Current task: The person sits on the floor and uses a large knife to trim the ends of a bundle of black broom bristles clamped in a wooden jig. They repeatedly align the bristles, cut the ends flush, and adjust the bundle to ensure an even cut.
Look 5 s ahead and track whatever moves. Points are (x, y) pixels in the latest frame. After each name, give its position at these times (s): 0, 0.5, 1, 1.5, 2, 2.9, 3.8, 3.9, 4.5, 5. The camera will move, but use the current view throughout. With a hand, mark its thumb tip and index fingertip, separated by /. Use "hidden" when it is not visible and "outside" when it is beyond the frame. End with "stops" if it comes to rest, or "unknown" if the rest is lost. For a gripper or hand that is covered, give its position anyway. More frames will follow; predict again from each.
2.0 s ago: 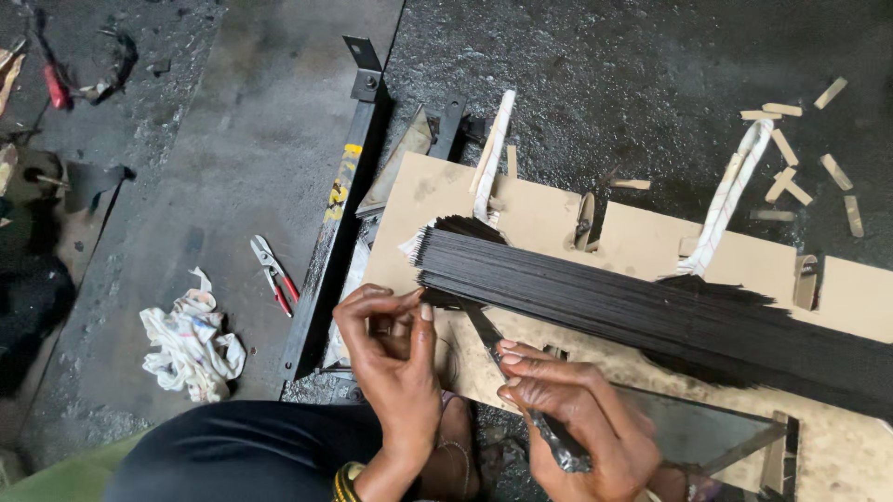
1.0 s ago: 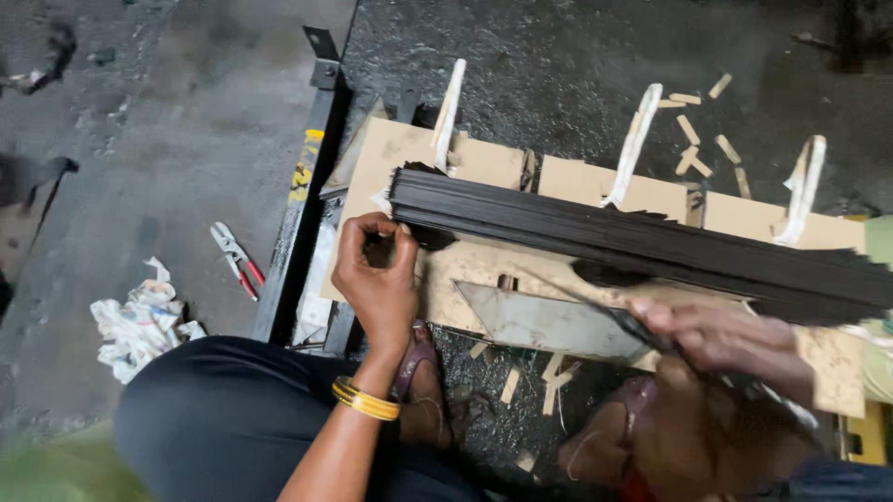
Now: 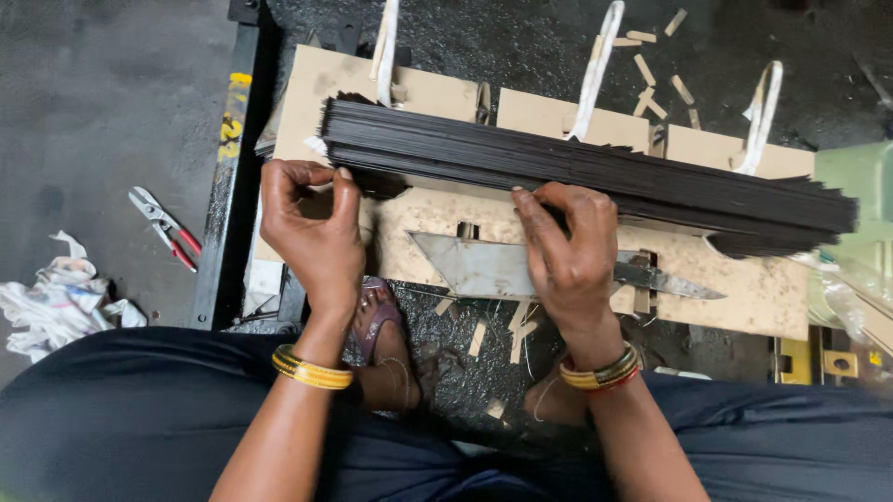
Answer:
left hand: (341, 169)/(322, 186) (340, 174)/(322, 188) (340, 175)/(322, 187) (337, 175)/(317, 192) (337, 176)/(322, 189) (318, 174)/(293, 191) (312, 175)/(297, 197) (301, 169)/(291, 196) (316, 168)/(296, 194) (330, 167)/(303, 193)
right hand: (524, 211)/(521, 188) (524, 204)/(526, 198) (534, 200)/(521, 193) (519, 192)/(514, 188) (507, 193)/(501, 186) (494, 200)/(488, 198) (493, 204)/(496, 208) (492, 203)/(496, 207) (489, 208)/(496, 206) (495, 210)/(502, 210)

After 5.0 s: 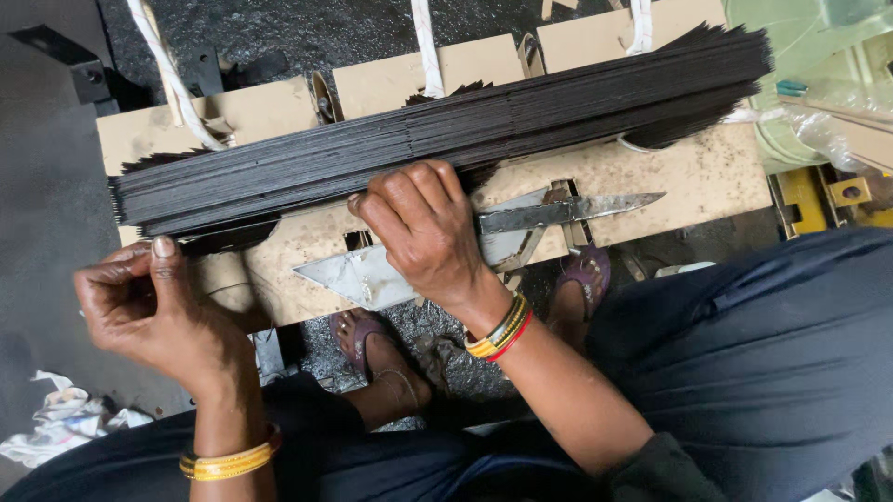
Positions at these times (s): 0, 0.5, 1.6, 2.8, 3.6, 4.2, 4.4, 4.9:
left hand: (168, 234)/(149, 273) (172, 235)/(151, 276) (179, 229)/(152, 266) (184, 230)/(185, 246) (181, 225)/(177, 246) (167, 226)/(167, 249) (155, 258)/(134, 256) (386, 307)/(341, 230)
right hand: (361, 207)/(365, 205) (357, 203)/(366, 203) (363, 201)/(364, 194) (389, 183)/(375, 177) (391, 176)/(380, 179) (367, 186)/(378, 184) (393, 216)/(374, 197) (428, 296)/(401, 224)

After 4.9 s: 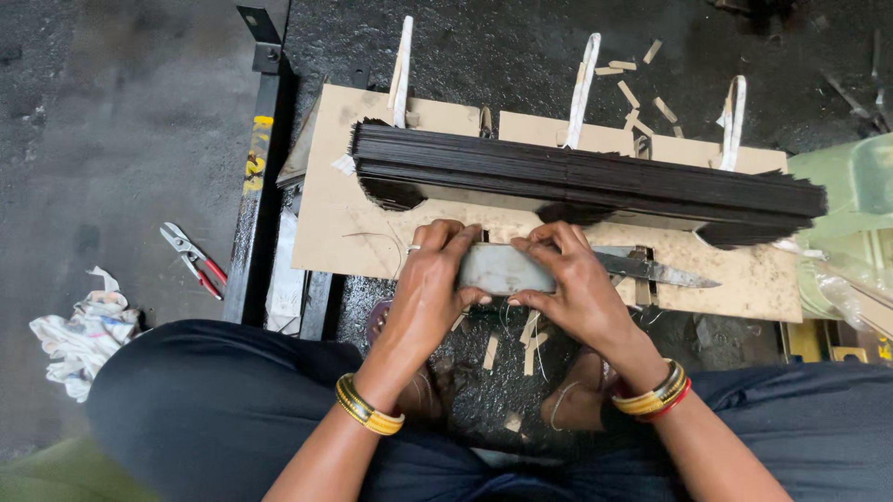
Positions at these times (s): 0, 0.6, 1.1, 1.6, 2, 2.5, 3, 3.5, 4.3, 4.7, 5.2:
gray trapezoidal metal sheet: (502, 268) (509, 269) (533, 265) (534, 266) (543, 268) (544, 274) (623, 273) (613, 254) (608, 145) (536, 166) (442, 177)
left hand: (481, 302)/(476, 227) (481, 302)/(483, 234) (519, 328)/(533, 230) (519, 309)/(514, 214) (528, 293)/(517, 203) (522, 307)/(521, 209) (597, 424)/(675, 402) (617, 365)/(676, 365) (476, 249)/(488, 196) (477, 253)/(488, 195) (490, 259)/(492, 197)
right hand: (514, 306)/(515, 241) (514, 309)/(518, 243) (527, 300)/(548, 231) (523, 310)/(540, 229) (536, 321)/(558, 233) (535, 335)/(553, 242) (692, 346)/(670, 307) (655, 284)/(654, 265) (629, 176)/(642, 168) (574, 184)/(575, 167) (512, 190)/(501, 172)

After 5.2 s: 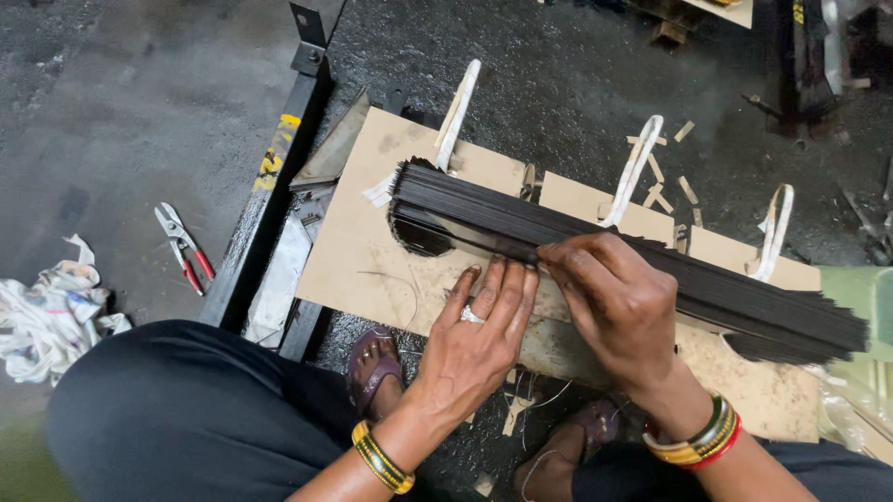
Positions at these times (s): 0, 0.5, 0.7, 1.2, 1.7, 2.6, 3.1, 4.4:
gray trapezoidal metal sheet: (481, 237) (463, 242) (482, 246) (489, 249) stops
left hand: (511, 330)/(529, 267) (494, 297)/(506, 256) (450, 264)/(462, 228) (448, 252)/(461, 226) (450, 251)/(461, 227) (438, 243)/(444, 229) (430, 241)/(435, 234) (419, 264)/(436, 235)
right hand: (554, 267)/(548, 247) (537, 271)/(533, 257) (537, 268)/(526, 254) (609, 298)/(591, 267) (593, 300)/(588, 269) (618, 302)/(622, 275) (608, 317)/(605, 303) (597, 315)/(585, 281)

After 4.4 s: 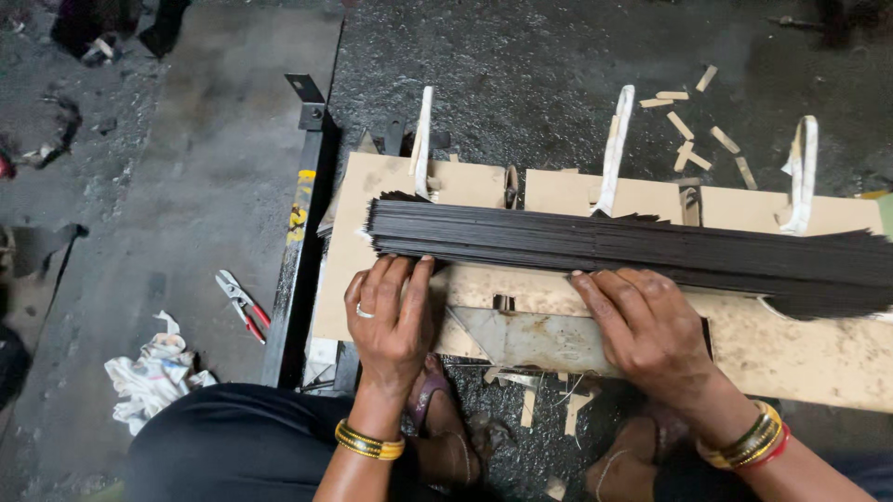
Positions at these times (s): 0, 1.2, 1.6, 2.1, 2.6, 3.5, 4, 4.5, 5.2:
large knife with dark handle: hidden hidden hidden (847, 423) outside outside outside outside outside
gray trapezoidal metal sheet: (544, 342) (544, 342) (544, 342) (544, 342) (544, 342) (567, 340) (574, 340) (570, 346) (487, 182)
left hand: (416, 286)/(423, 256) (448, 319)/(463, 289) (523, 369)/(520, 309) (555, 391)/(561, 307) (552, 390)/(570, 305) (549, 384)/(572, 315) (558, 387)/(574, 311) (536, 356)/(575, 320) (472, 263)/(457, 233)
right hand: (605, 301)/(582, 269) (546, 381)/(546, 385) (556, 383)/(541, 364) (793, 452)/(808, 418) (874, 366)/outside (693, 367)/(659, 331) (718, 370)/(690, 332) outside/(868, 336) outside

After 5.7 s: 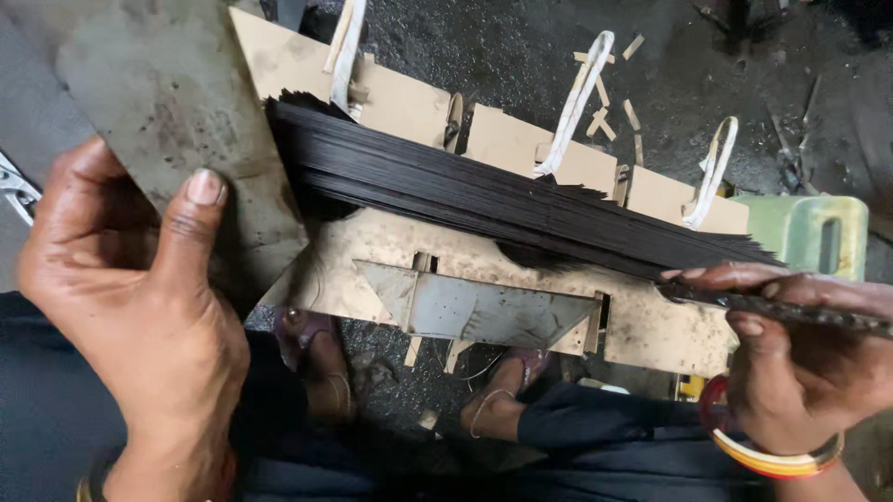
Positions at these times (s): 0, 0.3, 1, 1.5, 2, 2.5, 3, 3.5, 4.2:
large knife with dark handle: (767, 307) (737, 318) (690, 322) (660, 322) (686, 322) (698, 313) (680, 298) (663, 309) (626, 351)
gray trapezoidal metal sheet: (174, 98) (133, 88) (166, 98) (163, 115) (175, 100) (188, 100) (184, 94) (226, 77) (312, 92)
left hand: (218, 175)/(171, 146) (226, 186)/(179, 139) (269, 195)/(230, 146) (261, 206)/(230, 162) (285, 216)/(248, 168) (306, 231)/(263, 184) (304, 235)/(257, 177) (324, 234)/(284, 191) (368, 225)/(346, 177)
right hand: (753, 305)/(768, 315) (718, 316)/(753, 292) (674, 334)/(687, 305) (654, 348)/(657, 313) (706, 351)/(706, 313) (691, 328)/(702, 298) (655, 315)/(689, 281) (639, 319)/(668, 274) (617, 378)/(646, 356)

